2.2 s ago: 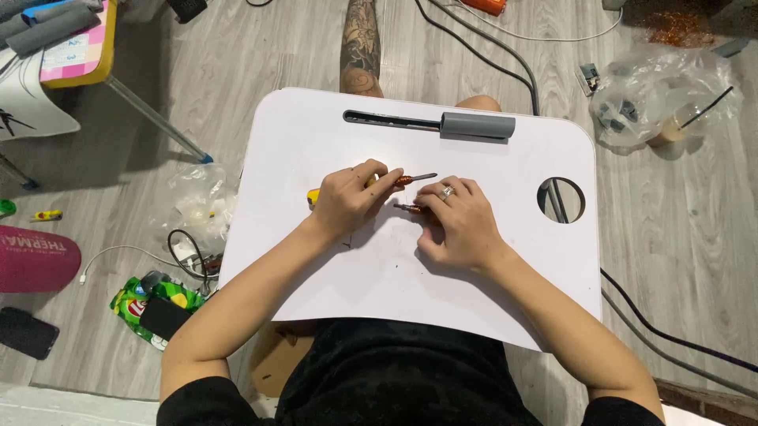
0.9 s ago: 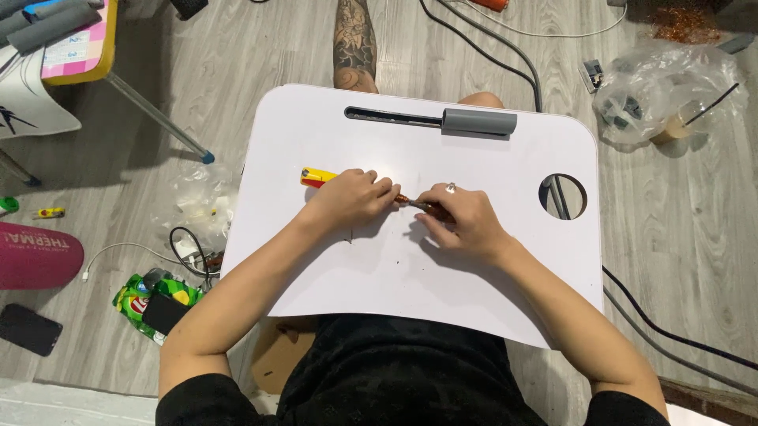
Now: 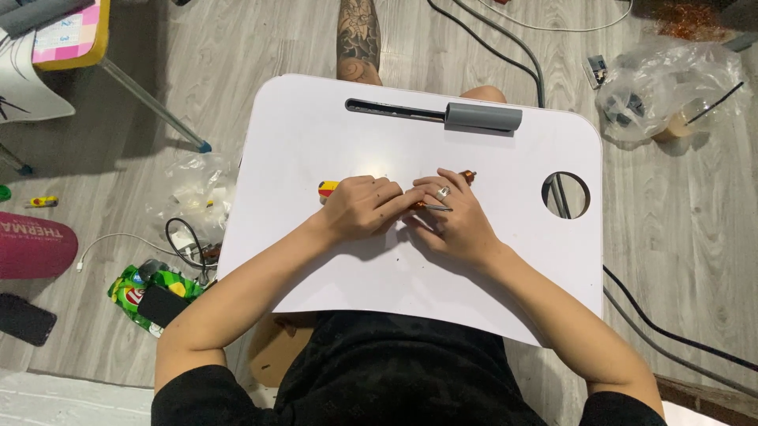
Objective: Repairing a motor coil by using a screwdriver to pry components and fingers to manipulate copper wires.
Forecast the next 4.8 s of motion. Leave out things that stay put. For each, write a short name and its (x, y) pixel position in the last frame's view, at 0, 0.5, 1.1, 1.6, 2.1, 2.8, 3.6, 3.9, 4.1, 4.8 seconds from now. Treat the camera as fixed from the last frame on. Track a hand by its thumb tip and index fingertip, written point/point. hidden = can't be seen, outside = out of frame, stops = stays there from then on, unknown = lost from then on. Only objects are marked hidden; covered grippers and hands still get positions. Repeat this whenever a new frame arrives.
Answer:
red and yellow screwdriver wound with copper wire: (381, 200) (372, 185) (357, 167) (371, 189) (369, 176) (368, 187) (372, 197) (381, 214) (379, 191) (382, 214)
copper-wound motor armature: (443, 194) (422, 213) (427, 236) (458, 264) (464, 262) (461, 269) (466, 252) hidden hidden hidden
left hand: (413, 204)/(422, 189) (402, 186)/(409, 170) (387, 157)/(388, 139) (397, 192)/(399, 182) (405, 173)/(395, 166) (399, 185)/(392, 177) (394, 197)/(401, 183) (412, 220)/(420, 208) (403, 181)/(415, 164) (406, 218)/(409, 211)
right hand: (404, 217)/(409, 210) (414, 217)/(413, 220) (435, 195)/(428, 197) (427, 202)/(418, 201) (430, 208)/(425, 209) (425, 215)/(418, 215) (427, 212)/(424, 211) (427, 211)/(420, 216) (428, 207)/(417, 209) (435, 208)/(427, 212)

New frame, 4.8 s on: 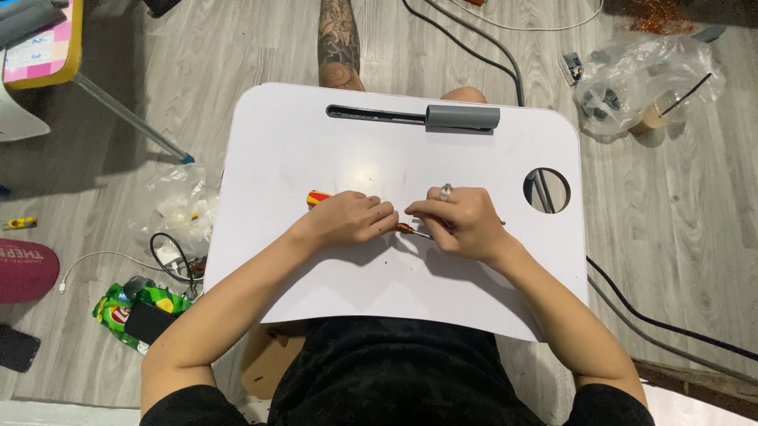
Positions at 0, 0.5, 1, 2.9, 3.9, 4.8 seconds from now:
red and yellow screwdriver wound with copper wire: (368, 218) (364, 193) (373, 191) (359, 217) (381, 200) (381, 208)
left hand: (392, 221)/(395, 213) (383, 177)/(400, 165) (396, 181)/(400, 176) (293, 216)/(290, 208) (326, 376)/(354, 349) (405, 207)/(428, 193)
right hand: (421, 210)/(413, 214) (411, 205)/(406, 192) (418, 191)/(408, 201) (401, 201)/(400, 223) (425, 191)/(417, 210) (425, 202)/(413, 206)

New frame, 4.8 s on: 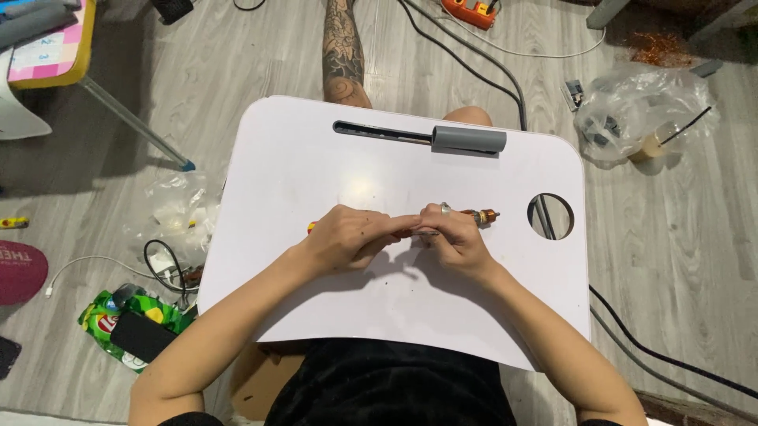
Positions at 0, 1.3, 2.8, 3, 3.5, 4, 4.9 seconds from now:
red and yellow screwdriver wound with copper wire: (374, 232) (346, 224) (350, 223) (359, 232) (348, 221) (347, 204) (358, 211)
copper-wound motor armature: (461, 222) (453, 227) (447, 224) (455, 218) (446, 214) (436, 219) (438, 231)
left hand: (399, 232)/(422, 220) (366, 225)/(384, 211) (363, 232)/(376, 220) (387, 241)/(377, 234) (358, 229)/(376, 217) (376, 196)/(375, 189) (389, 205)/(381, 202)
right hand: (419, 227)/(407, 230) (407, 240)/(402, 243) (408, 225)/(409, 230) (410, 225)/(409, 229) (415, 218)/(408, 220) (400, 230)/(398, 232) (406, 243)/(398, 243)

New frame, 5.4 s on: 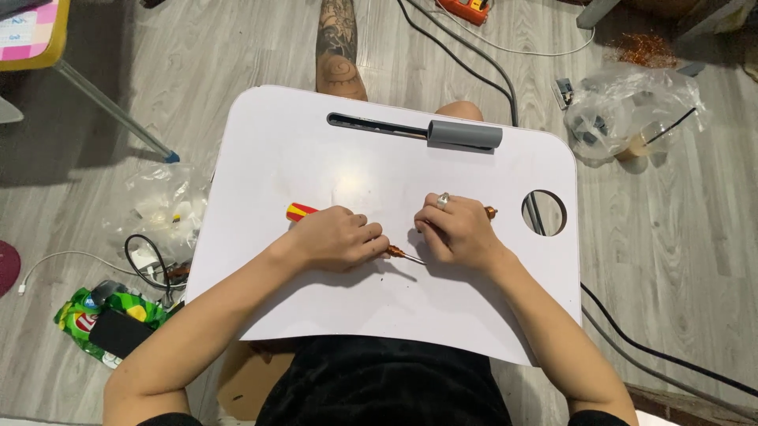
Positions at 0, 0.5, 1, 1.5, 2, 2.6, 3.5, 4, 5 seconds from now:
red and yellow screwdriver wound with copper wire: (354, 235) (352, 210) (352, 230) (346, 212) (358, 217) (362, 233) (345, 209) (356, 232) (360, 222)
copper-wound motor armature: (457, 220) (416, 236) (410, 225) (400, 239) (401, 252) (419, 280) (427, 289) (443, 271) (437, 277)
left hand: (382, 248)/(376, 239) (385, 206)/(372, 209) (379, 238)/(377, 231) (376, 215)/(369, 208) (388, 221)/(378, 217) (395, 243)/(381, 233) (378, 202)/(367, 203) (385, 242)/(375, 237) (388, 225)/(377, 223)
right hand: (418, 220)/(423, 227) (406, 238)/(399, 251) (415, 218)/(408, 223) (412, 231)/(401, 232) (404, 225)/(395, 229) (408, 232)/(390, 232) (400, 239)/(388, 240) (413, 220)/(405, 222) (407, 225)/(396, 225)

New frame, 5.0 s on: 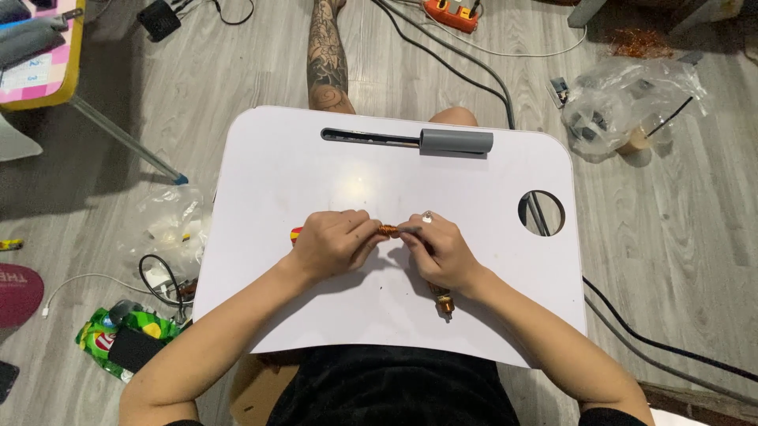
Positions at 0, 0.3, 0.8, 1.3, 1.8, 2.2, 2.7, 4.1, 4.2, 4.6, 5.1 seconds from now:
red and yellow screwdriver wound with copper wire: (358, 232) (339, 210) (339, 217) (345, 218) (349, 237) (354, 230) (348, 230) (353, 239) (356, 244) (343, 214) (343, 219)
copper-wound motor armature: (437, 282) (424, 273) (446, 284) (444, 286) (438, 295) (437, 289) (434, 297) (447, 272) (450, 275) (453, 281) (456, 289)
left hand: (385, 233)/(375, 232) (370, 202)/(358, 203) (369, 214)/(362, 208) (374, 221)/(365, 214) (381, 247)/(374, 238) (380, 233)/(389, 215) (378, 228)/(379, 217) (384, 250)/(390, 233) (386, 252)/(390, 238) (373, 208)/(371, 199) (373, 216)/(370, 207)
right hand: (403, 232)/(393, 233) (396, 241)/(388, 239) (408, 227)/(396, 228) (400, 233)/(391, 233) (411, 235)/(402, 239) (402, 225)/(389, 226) (406, 236)/(403, 240) (408, 222)/(399, 226) (404, 224)/(396, 230) (393, 247)/(379, 236) (403, 233)/(398, 238)

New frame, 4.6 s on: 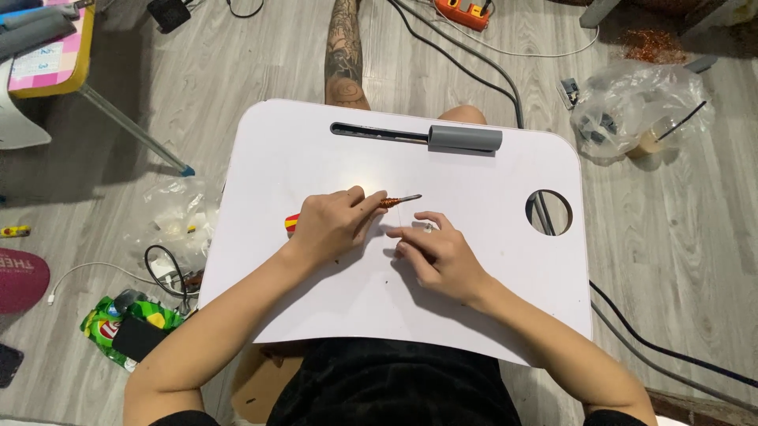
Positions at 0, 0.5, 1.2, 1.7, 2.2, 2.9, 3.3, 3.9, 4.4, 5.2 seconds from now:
red and yellow screwdriver wound with copper wire: (353, 211) (351, 216) (352, 208) (350, 233) (360, 219) (353, 208) (354, 211) (361, 238) (352, 222) (360, 228)
copper-wound motor armature: (460, 282) (463, 289) (472, 256) (478, 258) (478, 254) (426, 261) (432, 261) (458, 240) (448, 248) (448, 250)
left hand: (383, 205)/(380, 197) (382, 214)/(379, 205) (386, 206)/(383, 191) (372, 243)/(385, 227) (387, 219)/(383, 214) (379, 203)/(377, 199) (380, 207)/(383, 195) (389, 249)/(379, 242) (377, 219)/(374, 214) (385, 222)/(378, 223)
right hand: (402, 245)/(388, 233) (412, 231)/(406, 236) (414, 228)/(397, 235) (412, 230)/(402, 231) (411, 231)/(402, 231) (393, 260)/(395, 253) (395, 251)/(386, 252) (404, 237)/(400, 242) (397, 260)/(395, 252) (403, 245)/(402, 247)

